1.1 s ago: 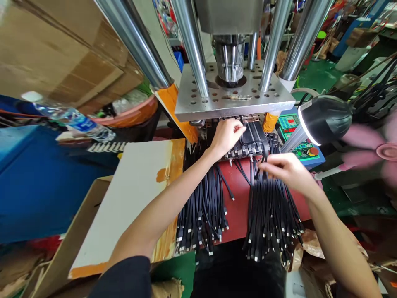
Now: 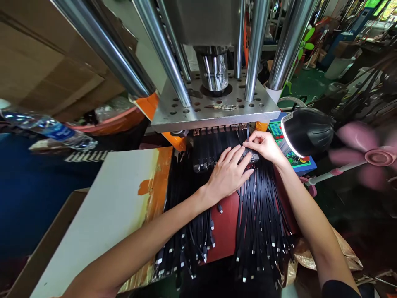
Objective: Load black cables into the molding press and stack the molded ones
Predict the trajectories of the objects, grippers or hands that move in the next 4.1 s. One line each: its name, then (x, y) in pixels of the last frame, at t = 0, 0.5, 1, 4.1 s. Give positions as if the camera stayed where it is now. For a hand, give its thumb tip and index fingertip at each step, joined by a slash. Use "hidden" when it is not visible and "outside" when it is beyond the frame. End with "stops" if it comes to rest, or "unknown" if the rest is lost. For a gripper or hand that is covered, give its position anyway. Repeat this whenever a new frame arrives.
right hand: (240, 142)/(249, 145) (254, 143)/(245, 139) (256, 140)/(244, 135) (281, 186)/(280, 186)

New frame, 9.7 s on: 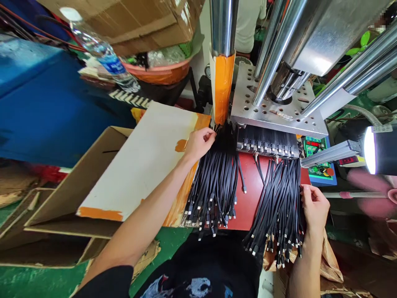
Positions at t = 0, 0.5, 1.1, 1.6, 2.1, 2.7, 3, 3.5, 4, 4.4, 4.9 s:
bunch of molded black cables: (268, 139) (268, 139) (268, 139) (268, 139) (282, 144) (328, 159) (280, 247) (280, 239) (293, 230) (276, 254) (185, 163)
black plastic molding runner: hidden hidden hidden hidden hidden (346, 165) (296, 227) (289, 226) hidden hidden hidden
left hand: (214, 135)/(216, 138) (214, 137)/(215, 138) (214, 136)/(215, 138) (215, 137)/(215, 138) (215, 137)/(215, 138) (230, 140)/(232, 138) (257, 248)/(295, 249) (293, 295)/(285, 279) (304, 293)/outside outside (173, 212)/(176, 204)
right hand: (305, 187)/(302, 187) (305, 187)/(301, 186) (305, 186)/(301, 186) (282, 146)/(281, 139) unknown

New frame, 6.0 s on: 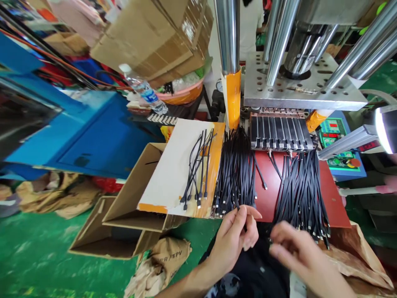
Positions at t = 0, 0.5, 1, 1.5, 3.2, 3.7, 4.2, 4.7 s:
pair of flat black cables: hidden (269, 188) (281, 198) (278, 194) (255, 129) stops
left hand: (248, 206)/(261, 219) (270, 204)/(274, 217) (281, 209)/(287, 225) (281, 190)/(280, 180) (250, 122)/(252, 119) (250, 149)/(258, 139) (256, 142)/(260, 139) (256, 145)/(260, 140)
right hand: (270, 243)/(273, 243) (292, 204)/(294, 212) (279, 234)/(276, 229) (269, 209)/(270, 224) (258, 128)/(266, 138) (256, 121)/(262, 130) (258, 122)/(257, 123) (259, 123)/(258, 124)

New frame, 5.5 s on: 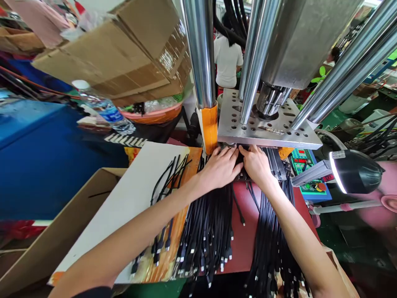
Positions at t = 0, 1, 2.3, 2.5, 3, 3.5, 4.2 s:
pair of flat black cables: hidden (236, 252) (253, 223) (253, 223) (261, 235) (254, 249) (249, 230)
left hand: (241, 165)/(239, 152) (244, 233)/(248, 234) (261, 244)/(261, 251) (263, 243)/(263, 252) (263, 280)/outside (265, 225)/(266, 228) (258, 207)/(254, 213)
right hand: (246, 157)/(240, 147) (261, 254)/(267, 262) (276, 238)/(275, 248) (279, 238)/(283, 254) (268, 286)/(255, 261) (250, 264)/(240, 264) (239, 243)/(246, 259)

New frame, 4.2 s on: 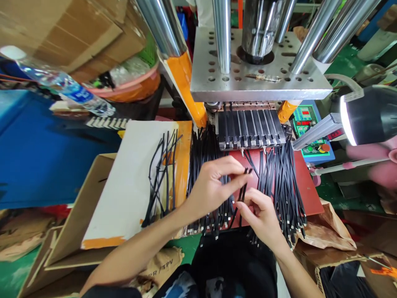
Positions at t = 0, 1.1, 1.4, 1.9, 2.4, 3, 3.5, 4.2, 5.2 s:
pair of flat black cables: (243, 195) (244, 128) (243, 130) (242, 132) (242, 126) (242, 126) (242, 126) (242, 126) hidden
pair of flat black cables: hidden hidden hidden hidden hidden (258, 210) (249, 202) (251, 211) (256, 127)
left hand: (250, 173)/(246, 179) (244, 155)/(249, 140) (250, 159)/(249, 138) (242, 111)/(241, 108) (218, 178)/(213, 183) (236, 185)/(228, 201) (254, 239)/(234, 257) (254, 197)/(256, 208) (250, 113)/(247, 121)
right hand: (236, 206)/(243, 218) (239, 118)/(243, 118) (257, 132)/(245, 129) (248, 105)/(245, 104) (258, 191)/(264, 196) (256, 202)/(257, 207) (243, 217)/(240, 227) (254, 214)/(244, 211) (262, 147)/(272, 157)

